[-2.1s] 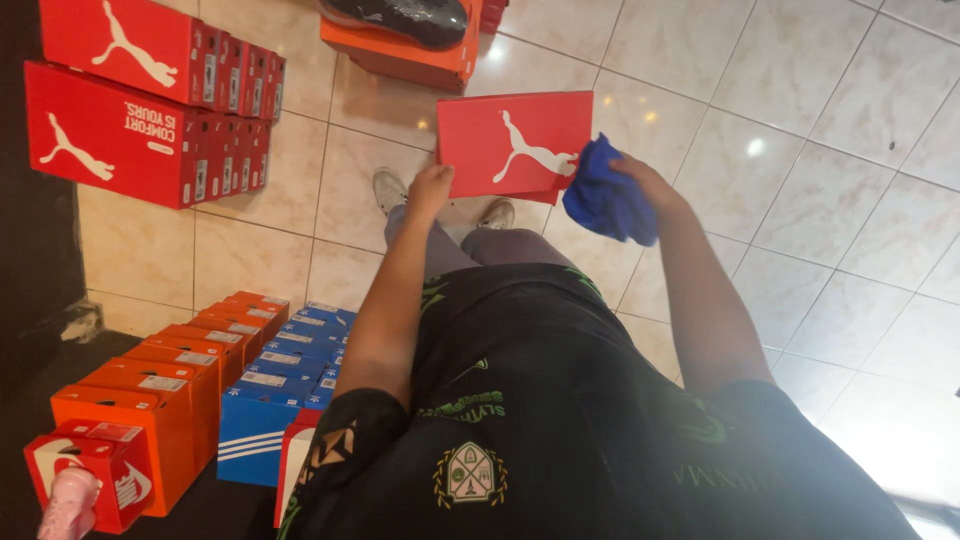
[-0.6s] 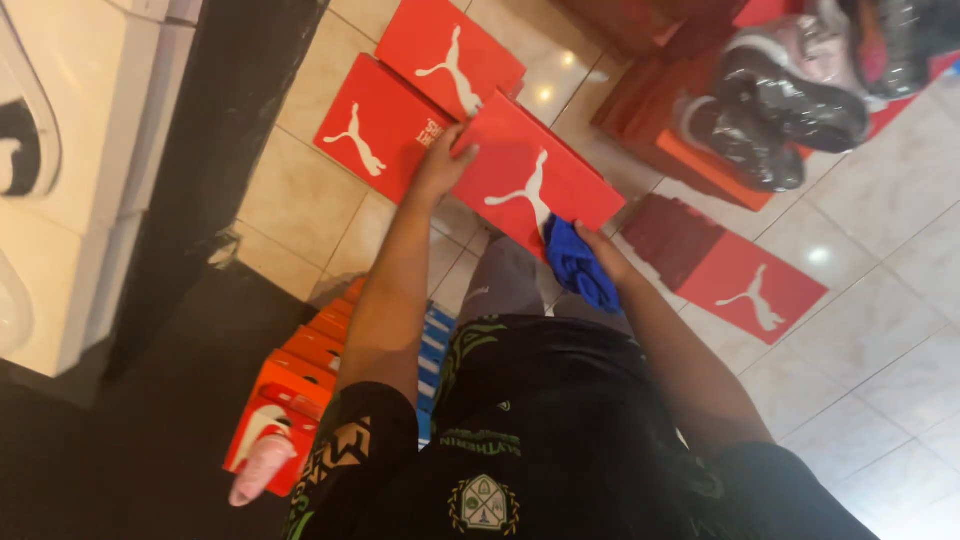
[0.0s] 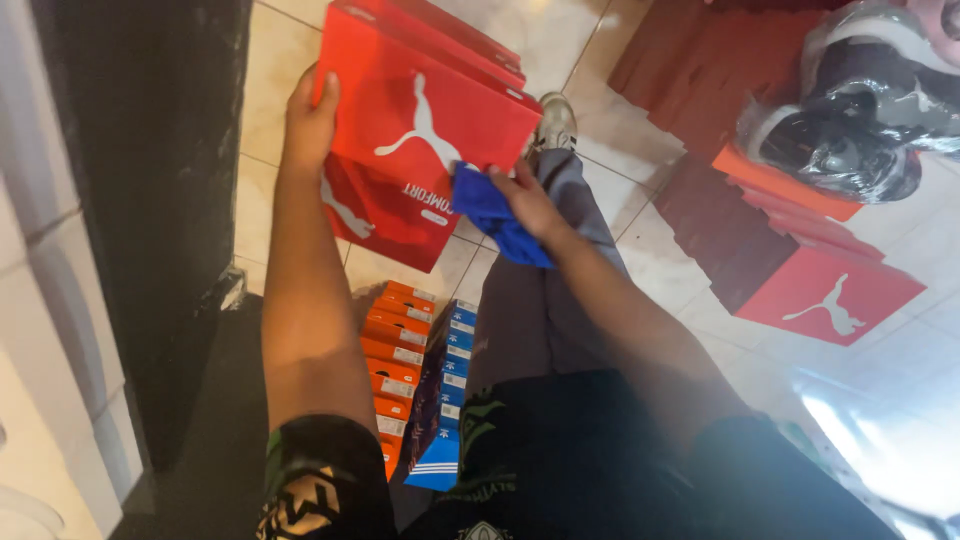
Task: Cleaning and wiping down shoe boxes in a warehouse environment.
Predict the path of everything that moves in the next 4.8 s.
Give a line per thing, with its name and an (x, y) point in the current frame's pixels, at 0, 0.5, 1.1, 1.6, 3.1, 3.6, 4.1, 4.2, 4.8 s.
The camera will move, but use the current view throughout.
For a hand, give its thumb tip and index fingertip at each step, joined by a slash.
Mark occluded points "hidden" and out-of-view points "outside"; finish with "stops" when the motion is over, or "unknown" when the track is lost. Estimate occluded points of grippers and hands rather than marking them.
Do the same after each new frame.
blue cloth: (495, 214) (475, 206) (467, 203) (619, 265) (794, 351) (839, 356) (824, 351) (838, 356) (854, 324)
red Puma shoe box: (427, 117) (412, 99) (394, 97) (438, 95) stops
left hand: (333, 74)/(335, 56) (343, 45)/(337, 24) (320, 27)/(321, 17) (380, 101)/(368, 66) (728, 311)/(732, 297) (734, 312)/(731, 297) (734, 308)/(731, 291) (736, 309)/(732, 293) (732, 305)/(724, 286)
right hand: (491, 166)/(489, 150) (476, 154)/(490, 151) (471, 156)/(482, 148) (609, 237)/(596, 239) (761, 348)/(795, 333) (815, 346)/(850, 336) (793, 343)/(822, 324) (811, 346)/(841, 332) (835, 304)/(840, 306)

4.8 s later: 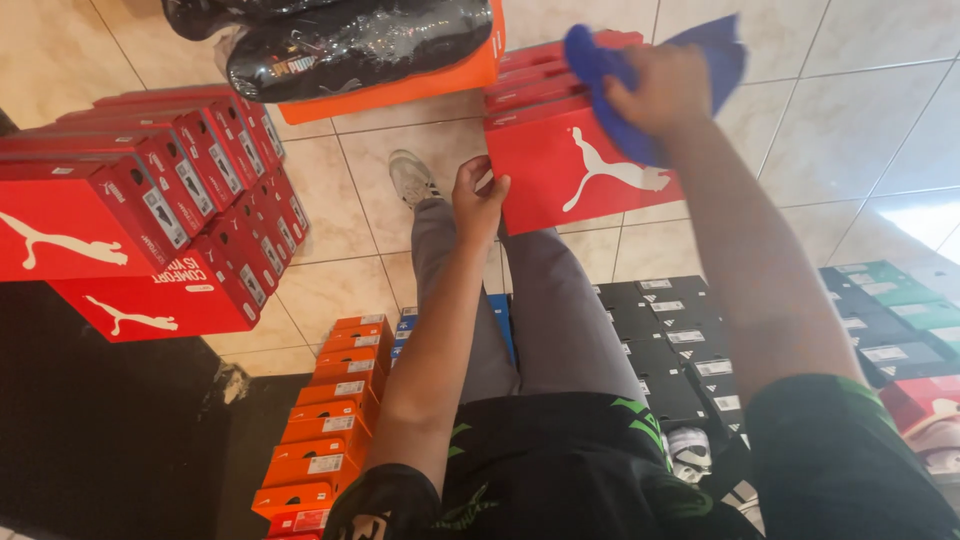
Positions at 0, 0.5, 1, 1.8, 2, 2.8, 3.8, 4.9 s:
blue cloth: (657, 83) (523, 116) (576, 86) (513, 101) (643, 77) (652, 126) (628, 172) (583, 179)
left hand: (504, 175)/(487, 160) (505, 172)/(493, 162) (500, 170)/(483, 149) (494, 173)/(481, 145) (496, 168)/(480, 144) (516, 170)/(501, 151) (508, 173)/(493, 152) (510, 109)/(478, 95)
right hand: (605, 81)/(627, 74) (479, 110)/(494, 99) (530, 83)/(539, 75) (477, 101)/(483, 83) (588, 65)/(603, 65) (604, 145)/(634, 98) (585, 191)/(604, 151) (550, 199)/(568, 162)

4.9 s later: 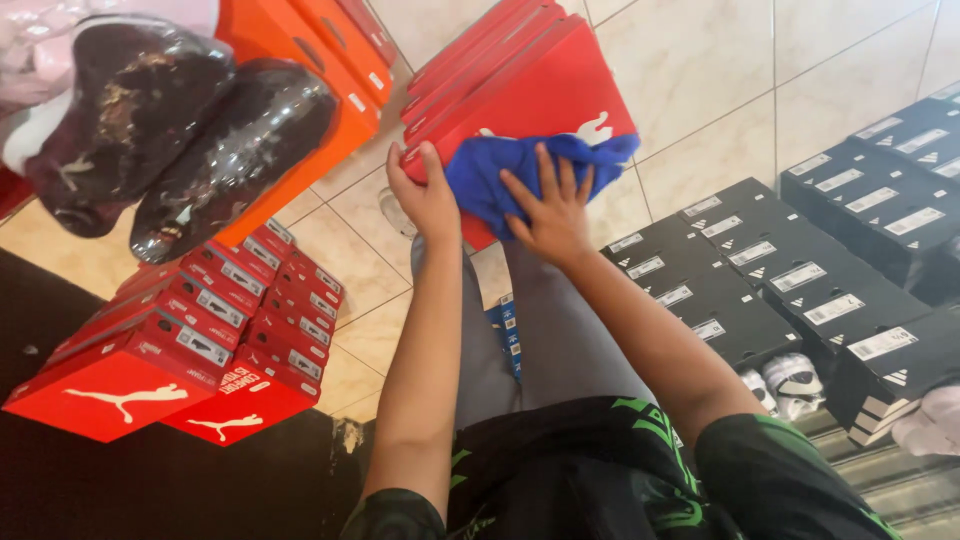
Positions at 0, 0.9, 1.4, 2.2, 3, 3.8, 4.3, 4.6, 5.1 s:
blue cloth: (533, 175) (583, 93) (609, 133) (596, 183) (629, 155) (688, 115) (519, 242) (609, 163) (511, 158)
red Puma shoe box: (518, 135) (500, 137) (512, 146) (586, 118) (586, 128) (577, 118) (576, 117) (581, 117) (569, 110)
left hand: (421, 149)/(394, 144) (410, 152)/(399, 146) (416, 154)/(406, 151) (580, 47)/(546, 57) (586, 53)/(551, 62) (581, 43)/(542, 54) (580, 38)/(544, 41) (547, 23)/(553, 1) (577, 183)/(549, 141)
right hand: (508, 207)/(507, 167) (576, 103)/(590, 62) (610, 151)/(617, 138) (589, 190)/(572, 167) (619, 159)/(596, 143) (650, 132)/(635, 111) (554, 229)/(514, 217) (600, 205)/(609, 165) (600, 134)/(571, 115)

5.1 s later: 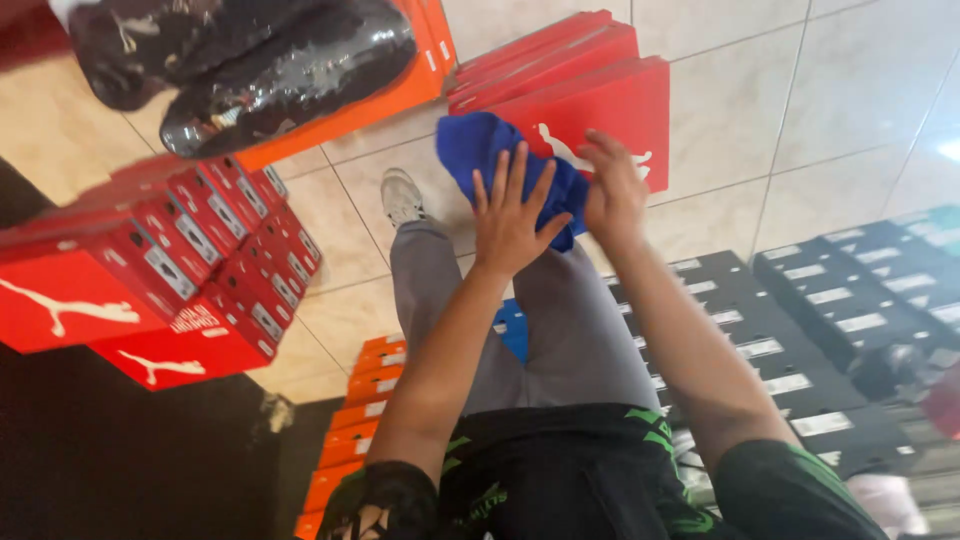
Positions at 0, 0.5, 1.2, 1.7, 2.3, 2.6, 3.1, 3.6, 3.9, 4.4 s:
blue cloth: (507, 168) (457, 161) (458, 181) (492, 147) (462, 115) (469, 180) (502, 265) (507, 263) (509, 276) (503, 266)
red Puma shoe box: (570, 138) (524, 158) (518, 160) (479, 172) (483, 178) (464, 203) (495, 209) (503, 209) stops
left hand: (561, 207)/(546, 161) (425, 159)/(417, 150) (466, 180)/(432, 157) (446, 194)/(420, 172) (414, 198)/(392, 183) (380, 268)/(376, 221) (436, 298)/(416, 257) (446, 293)/(433, 260) stops
right hand: (592, 167)/(571, 143) (523, 150)/(548, 96) (536, 155)/(552, 103) (505, 194)/(500, 154) (448, 102)/(457, 104) (456, 171)/(475, 177) (519, 297)/(491, 274) (505, 300)/(481, 274) (498, 313)/(478, 294) (497, 303)/(472, 288)

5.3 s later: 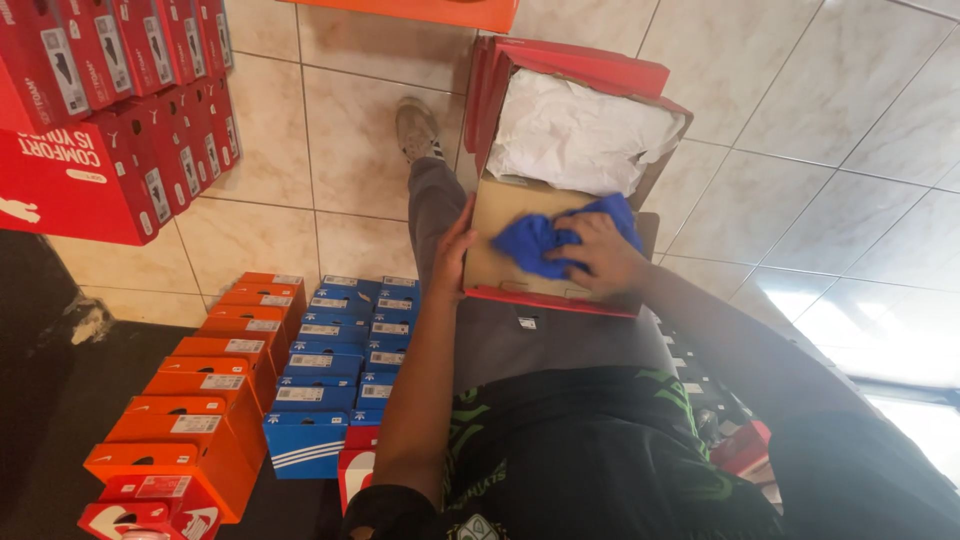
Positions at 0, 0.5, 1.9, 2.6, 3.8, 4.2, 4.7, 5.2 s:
blue cloth: (562, 240) (576, 235) (664, 250) (617, 237) outside outside outside outside
red Puma shoe box: (570, 180) (567, 180) (547, 131) (544, 148) outside outside outside outside
left hand: (477, 231)/(475, 196) (476, 231)/(471, 195) (492, 85)/(483, 76) (465, 115)/(449, 103) outside outside outside outside
right hand: (556, 272)/(539, 258) (564, 263)/(555, 238) (663, 210)/(645, 202) (596, 192)/(604, 166) outside outside outside outside

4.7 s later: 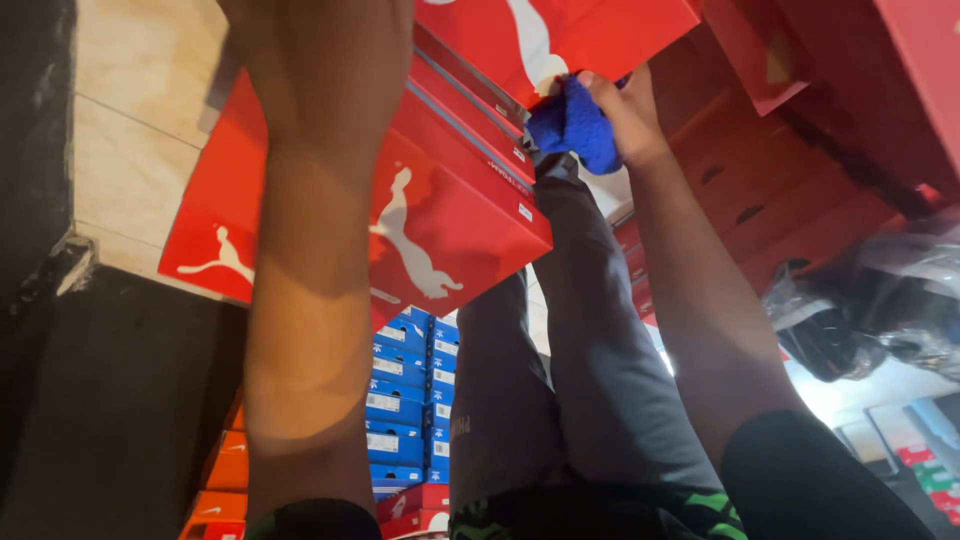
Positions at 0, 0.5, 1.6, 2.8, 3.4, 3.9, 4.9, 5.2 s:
blue cloth: (574, 126) (557, 128) (536, 99) (593, 249) (649, 414) (702, 372) (692, 349) (718, 366)
red Puma shoe box: (547, 30) (543, 54) (468, 71) (649, 102) stops
left hand: outside/(387, 6) (483, 38)/(470, 21) (488, 149)/(475, 107) (633, 326)/(650, 300) (656, 437)/(670, 422) (674, 329)/(669, 295) (653, 318)/(659, 304) (685, 341)/(685, 309)
right hand: (585, 76)/(597, 48) (568, 81)/(574, 70) (541, 56)/(539, 59) (603, 214)/(580, 206) (672, 414)/(670, 403) (698, 371)/(710, 366) (681, 348)/(702, 336) (710, 360)/(730, 357)

